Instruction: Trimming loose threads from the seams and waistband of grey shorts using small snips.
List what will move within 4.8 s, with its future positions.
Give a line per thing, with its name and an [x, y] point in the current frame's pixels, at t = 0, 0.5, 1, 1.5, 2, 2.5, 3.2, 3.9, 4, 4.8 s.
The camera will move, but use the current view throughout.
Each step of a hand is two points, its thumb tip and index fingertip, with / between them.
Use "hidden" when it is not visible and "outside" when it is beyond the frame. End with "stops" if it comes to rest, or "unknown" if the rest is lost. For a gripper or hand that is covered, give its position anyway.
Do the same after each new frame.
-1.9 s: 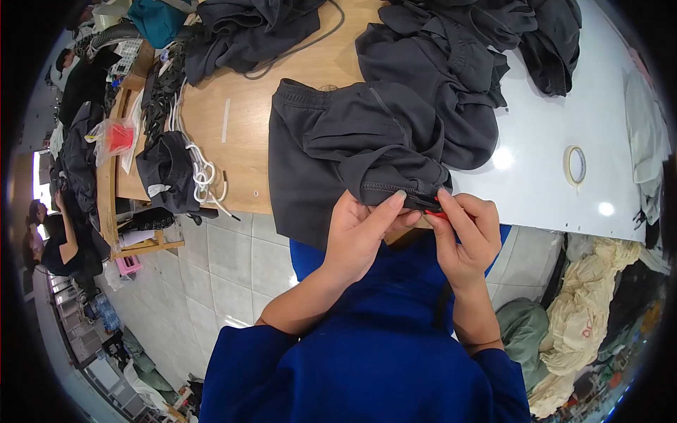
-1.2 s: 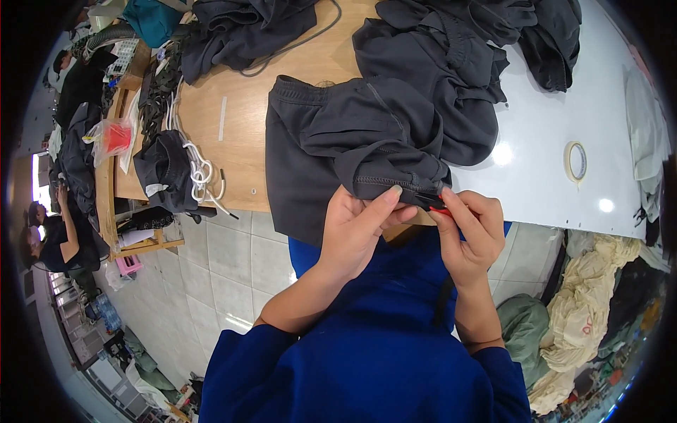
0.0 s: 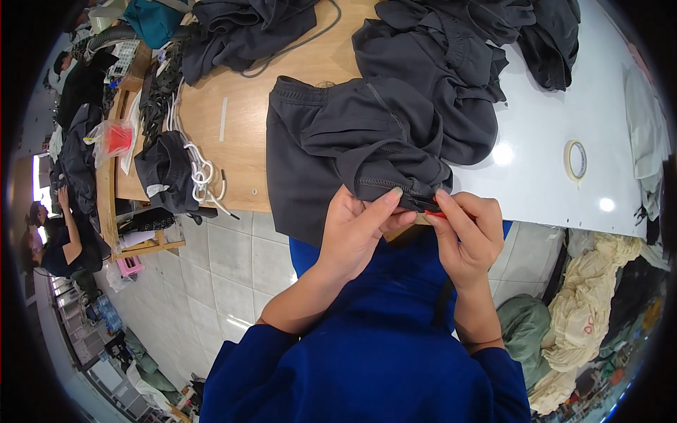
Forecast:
red thread snips: [433, 210] [467, 207] [447, 236] [444, 221] [464, 206] [448, 210] [432, 203] [432, 204] [435, 205] [513, 209]
left hand: [392, 192]/[397, 180] [390, 194]/[397, 179] [383, 193]/[393, 181] [341, 166]/[353, 169] [392, 208]/[402, 187] [385, 177]/[398, 177] [389, 181]/[402, 182] [391, 190]/[402, 188] [392, 191]/[402, 187] [368, 206]/[370, 201]
right hand: [426, 216]/[439, 194] [449, 211]/[467, 183] [422, 244]/[431, 219] [420, 209]/[421, 196] [434, 203]/[432, 213] [436, 216]/[443, 185] [425, 210]/[436, 184] [424, 212]/[436, 185] [426, 211]/[438, 186] [493, 197]/[491, 196]

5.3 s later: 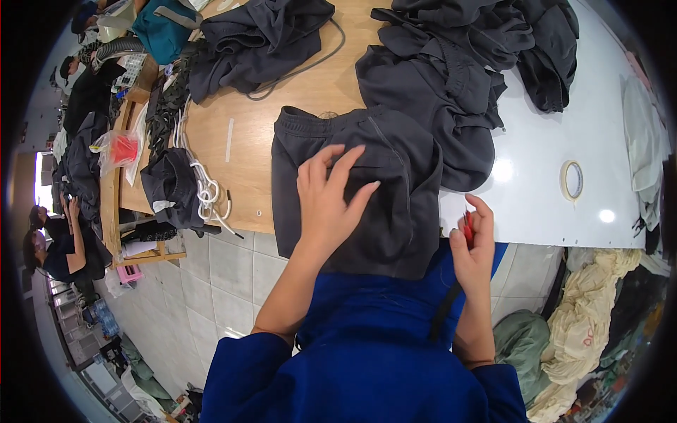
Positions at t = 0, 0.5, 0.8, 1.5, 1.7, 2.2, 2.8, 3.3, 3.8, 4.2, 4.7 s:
grey shorts: [362, 192] [360, 193] [360, 193] [356, 186] [350, 191] [285, 154] [289, 155] [305, 165] [317, 167] [309, 158] [316, 164]
red thread snips: [468, 226] [469, 213] [456, 225] [435, 226] [460, 222] [420, 236] [415, 234] [353, 251] [512, 247] [582, 277] [408, 236]
left hand: [371, 180]/[365, 163] [358, 181]/[358, 179] [336, 169]/[338, 151] [389, 213]/[378, 210] [321, 172]/[334, 169] [272, 211]/[228, 191] [239, 192]/[213, 177] [299, 202]/[288, 168] [266, 160]/[256, 135] [377, 249]/[362, 214] [334, 205]/[345, 199]
right hand: [454, 227]/[464, 200] [465, 218]/[466, 195] [447, 221]/[450, 199] [420, 222]/[421, 222] [444, 213]/[430, 210] [411, 231]/[396, 232] [402, 234]/[390, 234] [336, 263]/[313, 239] [515, 233]/[498, 233] [578, 265]/[580, 251] [392, 237]/[384, 224]

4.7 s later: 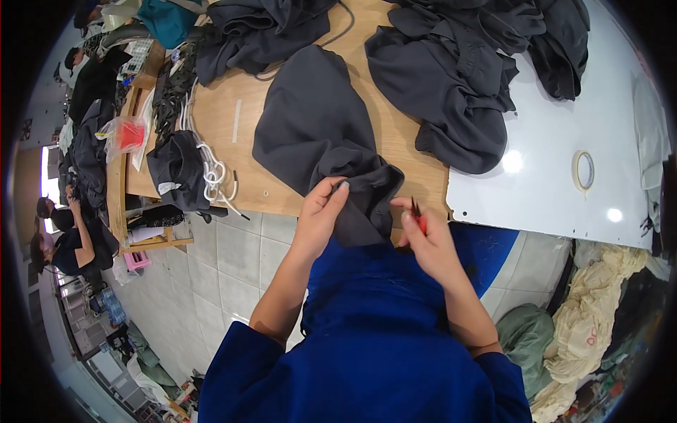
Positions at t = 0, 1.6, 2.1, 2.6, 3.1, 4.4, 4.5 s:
grey shorts: [326, 143] [338, 150] [381, 148] [404, 171] [379, 190] [393, 194] [393, 194]
red thread snips: [419, 218] [457, 210] [490, 211] [503, 222] [463, 213] [445, 220] [457, 225]
left hand: [344, 184]/[355, 179] [309, 182]/[316, 165] [430, 250]/[441, 231] [342, 121]/[338, 107] [335, 144]/[342, 154] [384, 187]/[385, 198] [386, 189]/[386, 199]
right hand: [403, 218]/[394, 206] [441, 203]/[435, 178] [490, 188]/[478, 167] [505, 196]/[503, 177] [448, 203]/[451, 179] [442, 226]/[449, 207] [443, 230]/[457, 205]

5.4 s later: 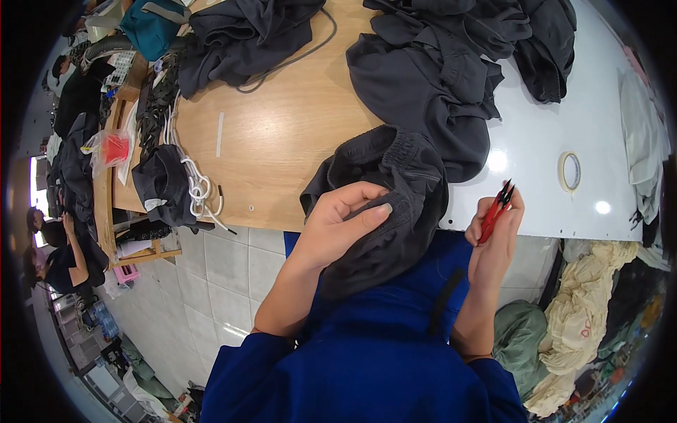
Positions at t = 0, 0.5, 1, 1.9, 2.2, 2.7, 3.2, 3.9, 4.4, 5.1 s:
red thread snips: [494, 213] [433, 242] [423, 245] [428, 249] [427, 246] [437, 234] [433, 233] [460, 206] [434, 248] [431, 244]
left hand: [384, 212]/[393, 199] [389, 218]/[396, 198] [393, 221]/[399, 202] [393, 222]/[400, 197] [394, 220]/[402, 189] [390, 221]/[404, 193] [394, 221]/[408, 194] [392, 223]/[405, 200] stops
right hand: [500, 207]/[498, 186] [430, 247]/[435, 224] [424, 251]/[428, 227] [425, 255]/[430, 232] [427, 253]/[430, 234] [431, 241]/[437, 215] [432, 236]/[437, 215] [455, 220]/[460, 194] [430, 255]/[436, 233] [429, 252]/[433, 232]

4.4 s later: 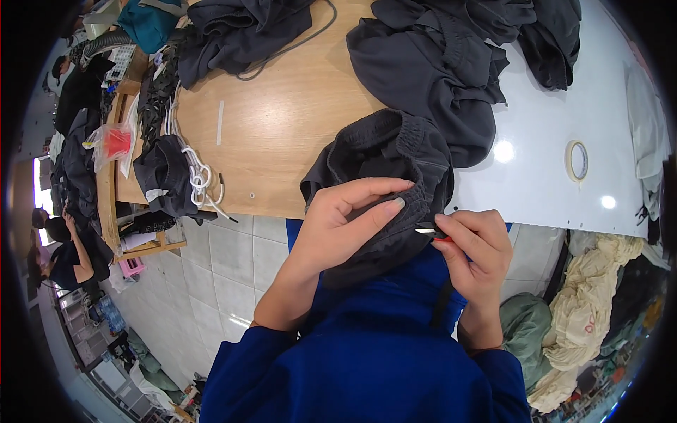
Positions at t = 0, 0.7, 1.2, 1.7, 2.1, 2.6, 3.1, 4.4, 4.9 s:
red thread snips: [437, 235] [435, 230] [437, 233] [437, 233] [438, 230] [428, 240] hidden [539, 211] [441, 220]
left hand: [395, 209]/[406, 184] [394, 209]/[406, 185] [395, 212]/[408, 188] [396, 212]/[410, 188] [397, 212]/[411, 188] [402, 210]/[408, 180] [400, 207]/[407, 172] [379, 213]/[391, 169] [371, 214]/[362, 158]

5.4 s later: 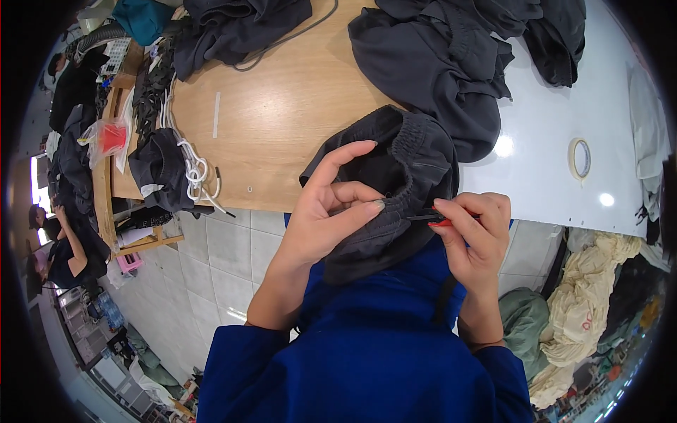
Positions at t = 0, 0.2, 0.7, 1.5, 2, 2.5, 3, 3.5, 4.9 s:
left hand: [375, 207]/[363, 146] [380, 210]/[371, 147] [382, 212]/[372, 148] [386, 215]/[376, 151] [388, 217]/[378, 150] [387, 212]/[380, 151] [386, 203]/[378, 163] [388, 197]/[375, 160] [391, 203]/[378, 157]
right hand: [436, 227]/[438, 204] [429, 228]/[432, 206] [437, 228]/[438, 206] [433, 231]/[431, 211] [433, 228]/[435, 209] [436, 232]/[437, 209] [427, 236]/[427, 212] [432, 232]/[432, 207] [425, 229]/[425, 206]

